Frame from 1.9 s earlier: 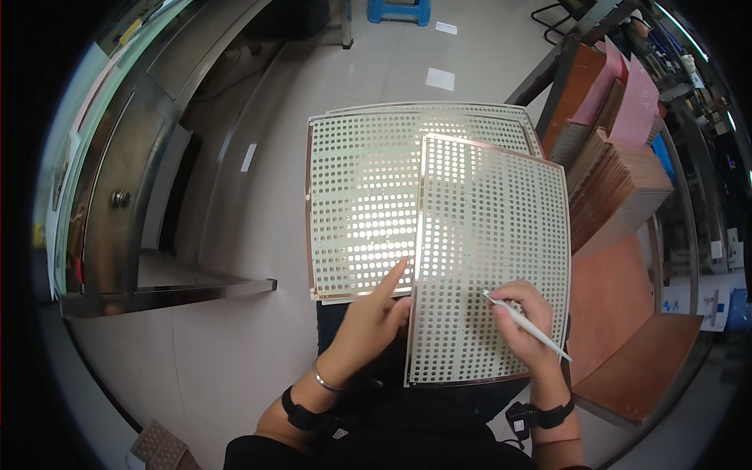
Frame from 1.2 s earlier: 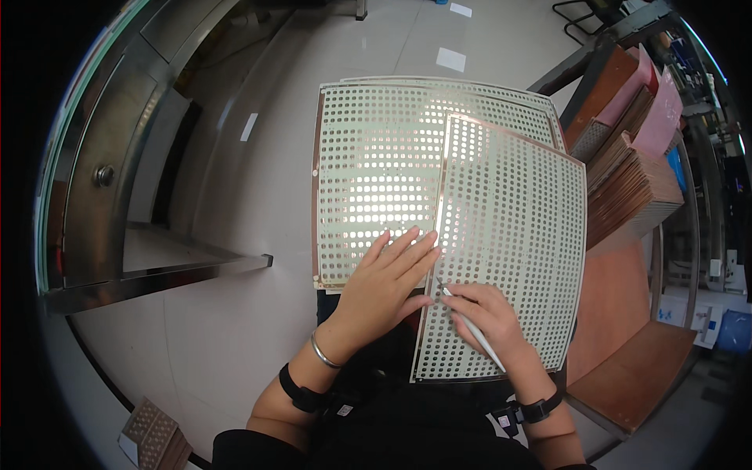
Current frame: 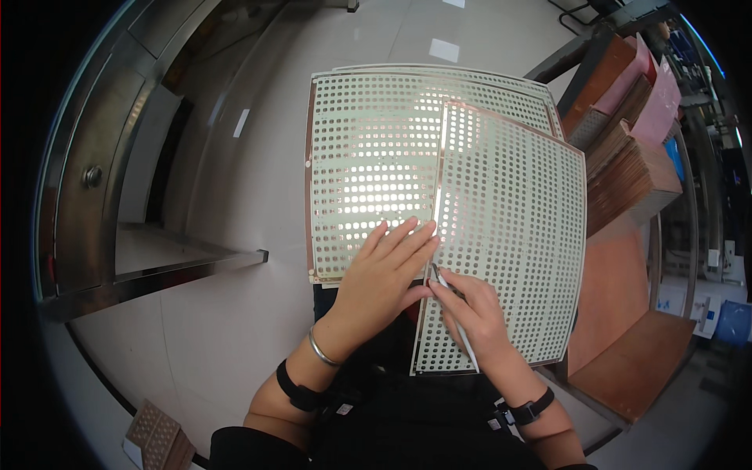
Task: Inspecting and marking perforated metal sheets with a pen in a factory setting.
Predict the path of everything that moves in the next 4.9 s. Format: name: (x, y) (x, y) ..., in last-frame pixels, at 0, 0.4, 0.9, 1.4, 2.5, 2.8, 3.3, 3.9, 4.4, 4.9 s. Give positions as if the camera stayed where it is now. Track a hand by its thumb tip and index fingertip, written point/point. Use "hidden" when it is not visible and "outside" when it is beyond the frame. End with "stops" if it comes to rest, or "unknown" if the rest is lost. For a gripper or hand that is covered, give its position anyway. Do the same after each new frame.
white pen-shaped tool: (457, 322) (457, 324) (458, 324) (462, 320) (462, 312) (463, 312) (474, 324) (467, 321) (478, 317) (477, 320)

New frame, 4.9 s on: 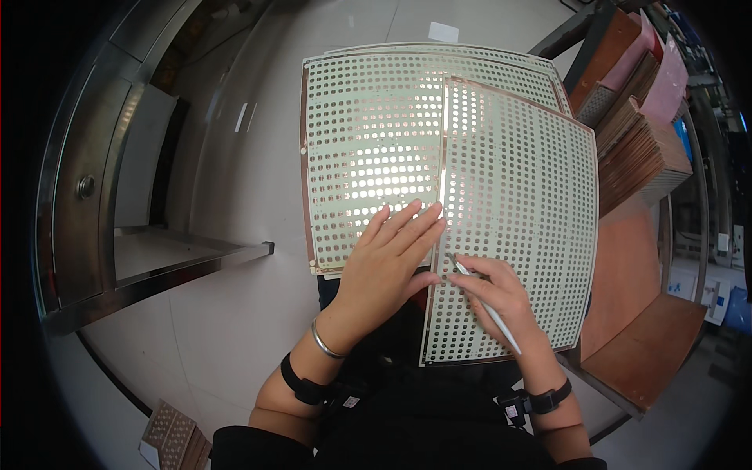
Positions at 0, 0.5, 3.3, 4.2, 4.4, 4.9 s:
white pen-shaped tool: (488, 307) (488, 309) (513, 272) (514, 270) (511, 268) (510, 239)
right hand: (470, 293)/(454, 276) (471, 292)/(455, 275) (478, 264)/(476, 254) (478, 264)/(474, 254) (479, 263)/(474, 253) (479, 249)/(473, 243)

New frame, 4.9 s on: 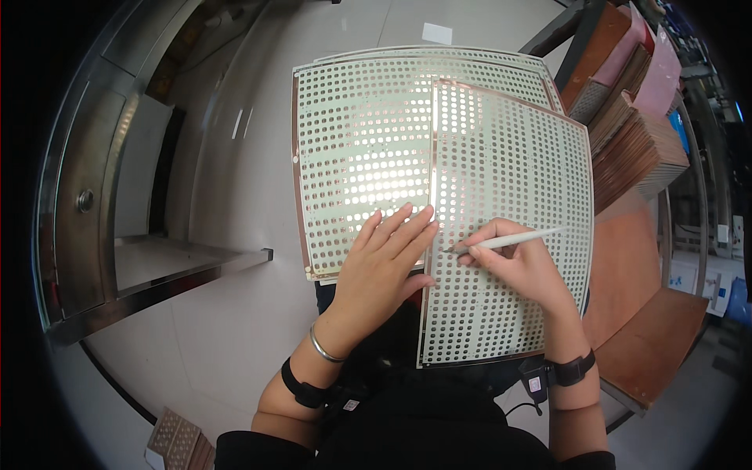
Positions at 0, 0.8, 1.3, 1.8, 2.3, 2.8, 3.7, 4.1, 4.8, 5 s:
white pen-shaped tool: (505, 240) (601, 270) (641, 292) (647, 314) (640, 324) (641, 333) (642, 352) (651, 351) (678, 338) (679, 331)
pale green perforated sheet: (509, 224) (503, 229) (541, 184) (553, 172) (555, 185) (541, 191) (532, 186) (542, 182) (557, 181) (553, 188)
left hand: (429, 281)/(438, 224) (405, 306)/(408, 319) (412, 272)/(438, 277) (392, 260)/(426, 270) (391, 268)/(422, 276) (372, 260)/(409, 253) (369, 261)/(403, 249) (361, 252)/(400, 240) (371, 233)/(418, 224) (373, 230)/(418, 219)
right hand: (474, 251)/(468, 245) (599, 251)/(592, 241) (637, 255)/(629, 241) (654, 275)/(646, 260) (648, 288)/(641, 273) (650, 297)/(642, 281) (649, 315)/(642, 295) (657, 310)/(650, 289) (684, 298)/(675, 269) (684, 290)/(673, 261)

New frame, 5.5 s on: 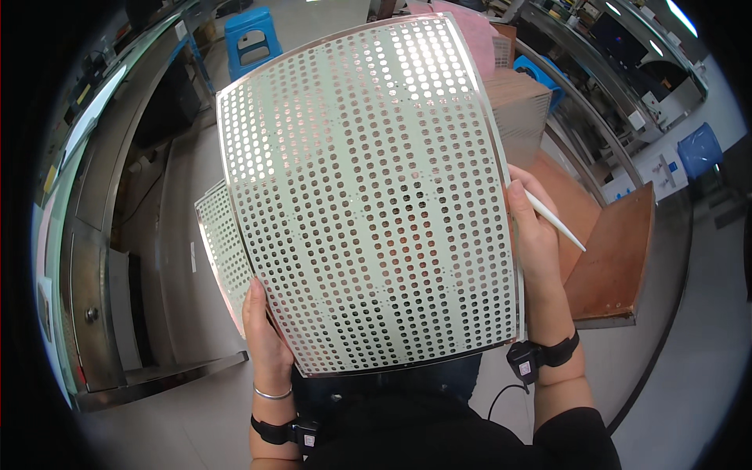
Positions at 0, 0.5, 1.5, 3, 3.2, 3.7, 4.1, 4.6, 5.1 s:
white pen-shaped tool: (551, 217) (588, 267) (447, 219) (621, 415) (613, 421) (609, 425) stops
pale green perforated sheet: (374, 200) (456, 192) (507, 144) stops
pale green perforated sheet: (224, 247) (224, 247) (289, 215) (645, 347) (647, 359) (642, 346) (634, 347) (653, 362) (659, 367)
left hand: (251, 279)/(275, 264) (291, 265)/(311, 250) (231, 302)/(222, 288) (539, 323)/(543, 299) (559, 326)/(561, 308) (556, 304)/(562, 306) (553, 303)/(561, 307) (540, 293)/(546, 298) (542, 290)/(546, 296)
right hand: (515, 181)/(493, 170) (570, 244)/(560, 218) (442, 208)/(432, 196) (629, 397)/(623, 378) (618, 396)/(612, 383) (615, 398)/(611, 386) (620, 401)/(617, 388) stops

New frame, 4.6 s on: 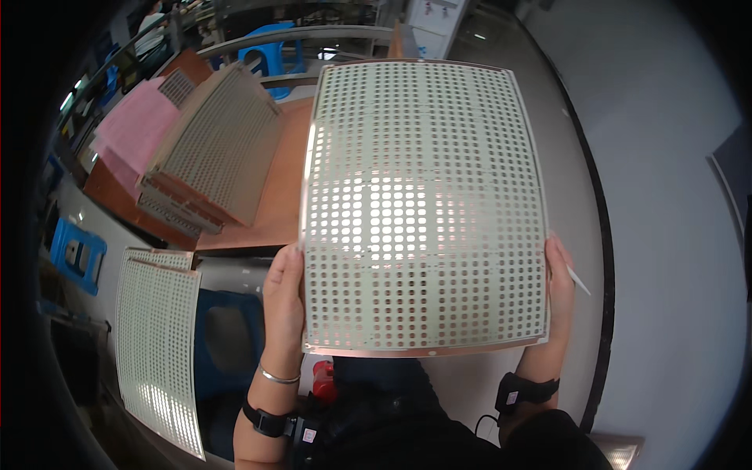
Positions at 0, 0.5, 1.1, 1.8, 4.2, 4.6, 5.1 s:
white pen-shaped tool: (576, 278) (573, 276) (561, 275) (547, 268) (524, 228) (531, 218) (532, 217)
pale green perforated sheet: (425, 206) (430, 202) (395, 193) (361, 203) (339, 209) (347, 204) (347, 206)
left hand: (294, 250)/(315, 243) (292, 246)/(314, 240) (270, 254)/(288, 229) (260, 298)/(273, 274) (234, 260)/(250, 231) (248, 264)/(267, 238) (252, 262)/(267, 236)
right hand: (553, 239)/(531, 226) (551, 238)/(530, 223) (537, 239)/(518, 228) (520, 226)/(507, 217) (493, 211)/(467, 189) (498, 201)/(473, 177) (499, 197)/(475, 174)

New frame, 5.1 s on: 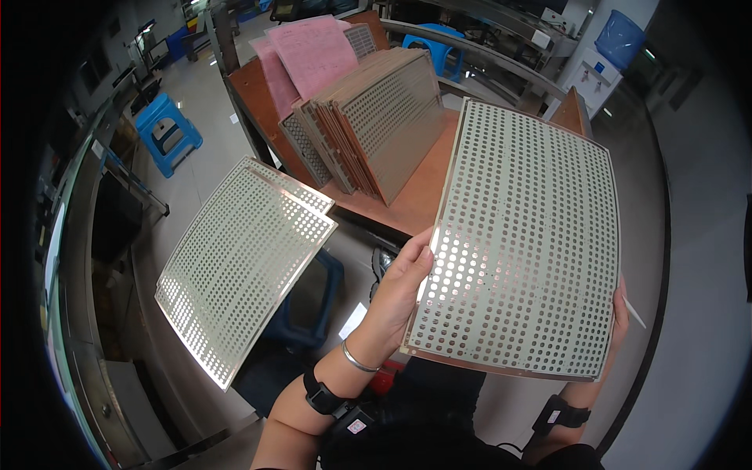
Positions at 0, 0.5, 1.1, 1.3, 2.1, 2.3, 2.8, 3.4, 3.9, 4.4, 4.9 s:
white pen-shaped tool: (632, 310) (628, 312) (623, 329) (618, 331) (616, 333) (616, 335) (606, 352) (589, 260) (593, 276) (590, 274) (585, 279)
pale green perforated sheet: (525, 242) (523, 240) (512, 234) (510, 234) (503, 236) (499, 239) (495, 278) (508, 289) (514, 286) stops
left hand: (431, 247)/(447, 231) (431, 248)/(446, 234) (408, 271)/(426, 284) (404, 287)/(421, 292) (383, 288)/(404, 290) (380, 289)/(401, 292) (399, 293)/(417, 299) (418, 304)/(431, 313) (422, 294)/(436, 306) stops
right hand: (619, 286)/(608, 261) (616, 290)/(608, 263) (612, 294)/(598, 283) (608, 300)/(596, 293) (606, 309)/(593, 302) (606, 312)/(593, 305) (599, 334)/(590, 322) (566, 253)/(564, 244) (570, 263)/(572, 250) (569, 265)/(572, 253) (564, 262)/(571, 254)

